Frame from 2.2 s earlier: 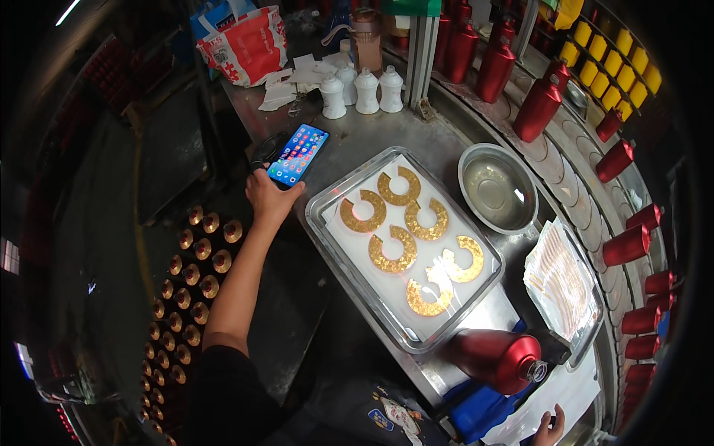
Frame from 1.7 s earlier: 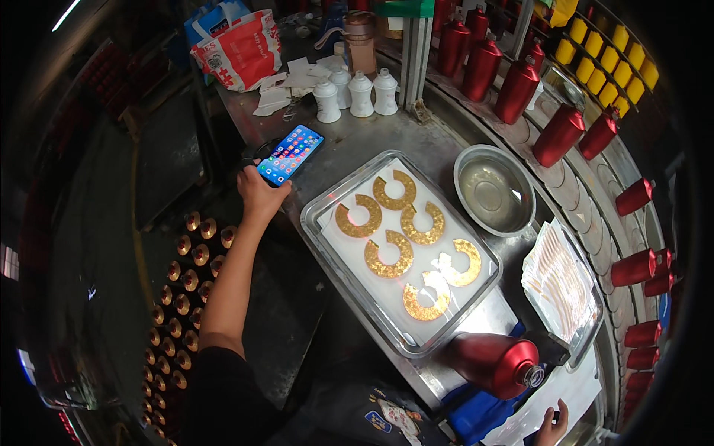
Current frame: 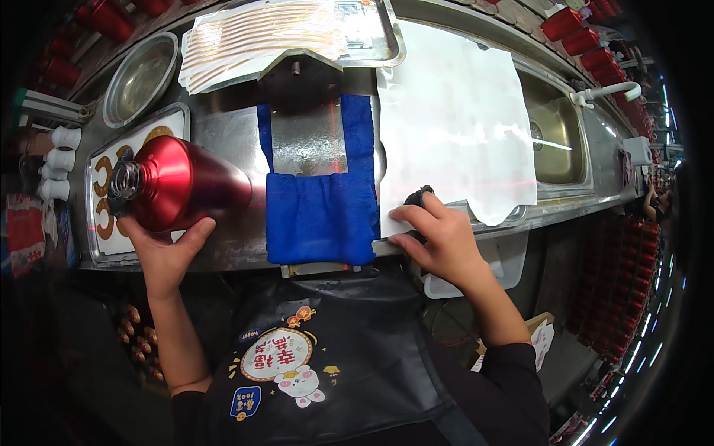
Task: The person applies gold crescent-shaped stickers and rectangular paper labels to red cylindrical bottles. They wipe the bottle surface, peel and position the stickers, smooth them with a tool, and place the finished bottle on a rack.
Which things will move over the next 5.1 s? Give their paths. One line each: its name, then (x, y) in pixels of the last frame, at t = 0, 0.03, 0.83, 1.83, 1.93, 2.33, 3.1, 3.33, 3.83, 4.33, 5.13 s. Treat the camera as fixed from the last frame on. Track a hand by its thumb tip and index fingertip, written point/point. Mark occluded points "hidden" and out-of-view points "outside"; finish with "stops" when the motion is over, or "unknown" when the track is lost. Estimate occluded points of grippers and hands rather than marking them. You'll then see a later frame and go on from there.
plain white cover sheet: (455, 125) (455, 125) (455, 125) (456, 126) (457, 123) (479, 113) (493, 100) (518, 100) (576, 212) (514, 265) (500, 265)
left hand: (204, 221)/(137, 179) (204, 221)/(137, 178) (216, 326)/(118, 259) (361, 248)/(372, 208) (368, 246)/(389, 213) (378, 239)/(403, 206) (290, 268)/(283, 236) (223, 274)/(208, 250) (153, 241)/(160, 231) (121, 217)/(113, 194) (185, 226)/(137, 188)
right hand: (400, 237)/(400, 216) (399, 236)/(400, 215) (420, 227)/(399, 207) (423, 204)/(423, 205) (428, 199)/(428, 200) (535, 178)/(534, 181) (494, 133)/(502, 126) (543, 136)/(547, 127) (606, 238)/(615, 230) (536, 272)/(542, 279) (533, 132)/(529, 137)

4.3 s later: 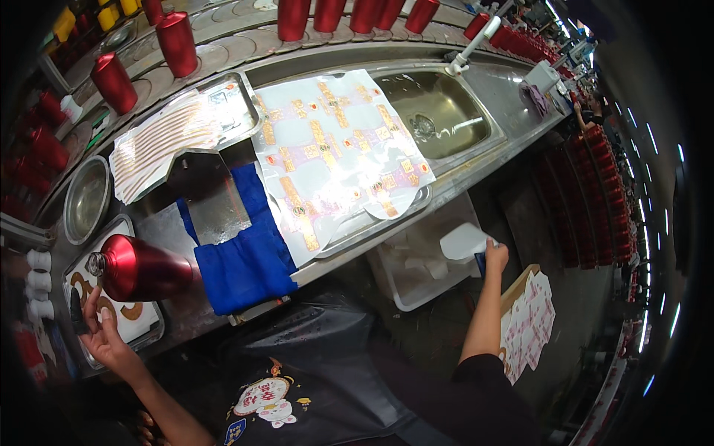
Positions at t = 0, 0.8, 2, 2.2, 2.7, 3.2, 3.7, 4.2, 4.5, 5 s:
plain white cover sheet: (463, 242) (445, 252) stops
gold crescent sticker: (78, 290) (78, 290) (78, 290) (78, 290) (81, 287) (79, 287) (79, 285) (84, 279) stops
gold crescent sticker: (91, 278) (91, 278) (91, 278) (91, 278) (91, 278) (91, 278) (91, 278) (91, 278) (91, 278) (107, 257)
left hand: (100, 311)/(90, 294) (151, 310)/(107, 288) (136, 301)/(101, 282) (88, 306)/(75, 311) (81, 300)/(73, 306) (75, 293)/(69, 301) (95, 284)/(75, 281) (99, 283)/(82, 282) (95, 285)/(82, 284) (95, 285)/(76, 286)
right hand: (490, 237)/(501, 240) (415, 121)/(415, 128) (329, 119)/(328, 109) (331, 126)/(329, 115) (324, 132)/(321, 121) (315, 145)/(312, 134) (323, 152)/(321, 141) (215, 326)/(196, 317) (116, 318)/(99, 305) (116, 298)/(112, 285)

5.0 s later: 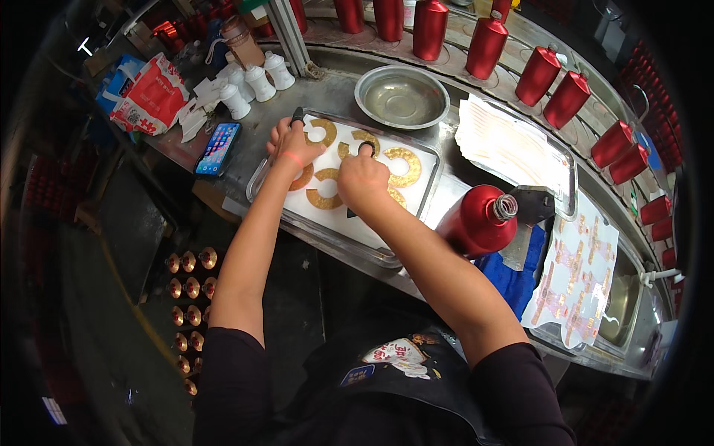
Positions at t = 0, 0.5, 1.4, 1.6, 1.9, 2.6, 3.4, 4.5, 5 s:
gold crescent sticker: (319, 133) (301, 132) hidden hidden hidden hidden hidden hidden hidden
gold crescent sticker: (359, 146) (333, 145) hidden hidden hidden hidden hidden hidden hidden
bunch of pink label sheets: hidden hidden outside outside outside outside outside outside (534, 443)
left hand: (322, 149)/(298, 128) (287, 135)/(264, 123) unknown
right hand: (348, 185)/(350, 171) (321, 284)/(325, 266) (476, 410)/(473, 411) (481, 411)/(481, 409) (494, 409)/(501, 405) outside outside outside outside

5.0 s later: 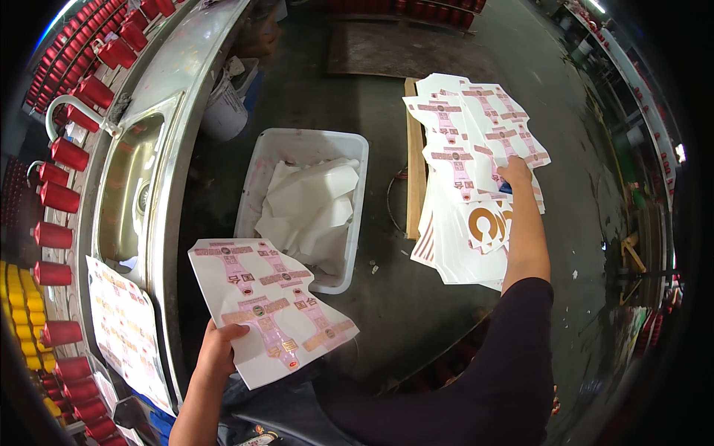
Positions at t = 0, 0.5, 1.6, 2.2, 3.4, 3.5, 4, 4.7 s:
bunch of pink label sheets: (268, 307) (268, 309) (247, 318) (236, 321) (277, 336) (282, 347) (306, 387) (267, 343)
pink printed label sheet: (502, 128) (498, 131) (495, 135) (494, 136) (277, 352) (286, 354) (310, 382) hidden
pink printed label sheet: hidden hidden hidden hidden (476, 187) (476, 187) (476, 187) (477, 152)
left hand: (245, 330)/(244, 305) (244, 330)/(246, 305) (253, 331)/(254, 306) (255, 330)/(258, 306) (259, 314)/(269, 303) (273, 333)/(279, 311) (306, 368)/(319, 351) (268, 347)/(270, 325)
right hand: (499, 170)/(508, 163) (495, 162)/(497, 164) (479, 177)/(486, 168) (490, 166)/(490, 167) (282, 359)/(281, 356) (285, 366)/(284, 363) (303, 397)/(305, 394) (445, 179)/(453, 168)

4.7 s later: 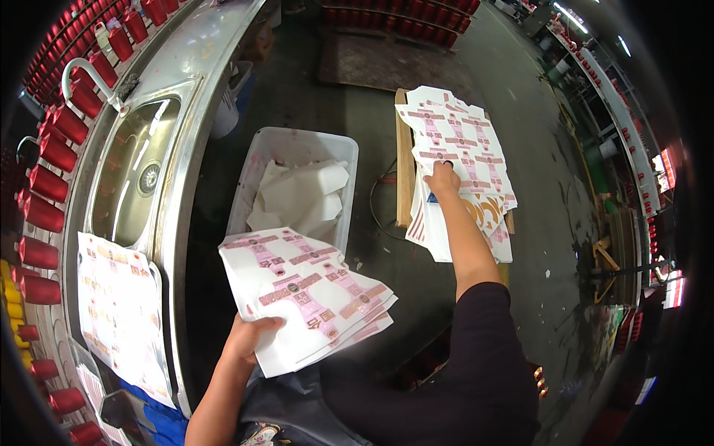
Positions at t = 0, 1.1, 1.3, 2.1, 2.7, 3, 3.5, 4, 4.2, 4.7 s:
pink printed label sheet: (460, 151) (457, 150) (455, 147) (465, 123) (446, 194) (451, 195) (444, 200) stops
right hand: (430, 176)/(437, 167) (426, 159)/(421, 144) (427, 156)/(421, 147) (471, 135)/(475, 133) (410, 208)/(411, 203) (404, 201)/(406, 198) (478, 179)/(482, 183) (509, 190)/(505, 195) stops

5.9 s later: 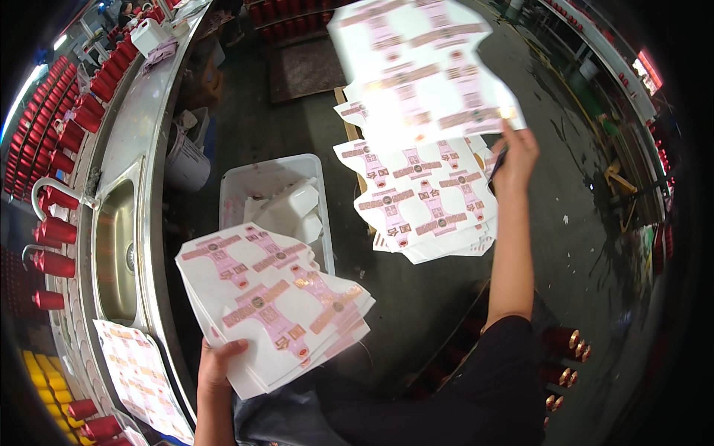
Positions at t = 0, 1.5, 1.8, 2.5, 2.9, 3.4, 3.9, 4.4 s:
bunch of pink label sheets: (270, 303) (178, 317) (184, 316) (185, 315) (187, 315) (190, 315) (185, 318) (184, 323)
pink printed label sheet: (415, 187) (415, 187) (415, 187) (421, 191) (445, 128) (399, 100) (363, 163) (363, 163)
pink printed label sheet: (422, 69) (181, 301) (184, 303) (187, 303) (189, 304) (191, 306) stops
left hand: (243, 349)/(240, 324) (169, 362)/(164, 344) stops
right hand: (503, 127)/(507, 140) (244, 307)/(250, 269) (257, 301)/(273, 261) (405, 253)/(410, 232) (489, 133)/(488, 133) (439, 146)/(437, 136) (316, 221)/(316, 214) (239, 297)/(244, 302)

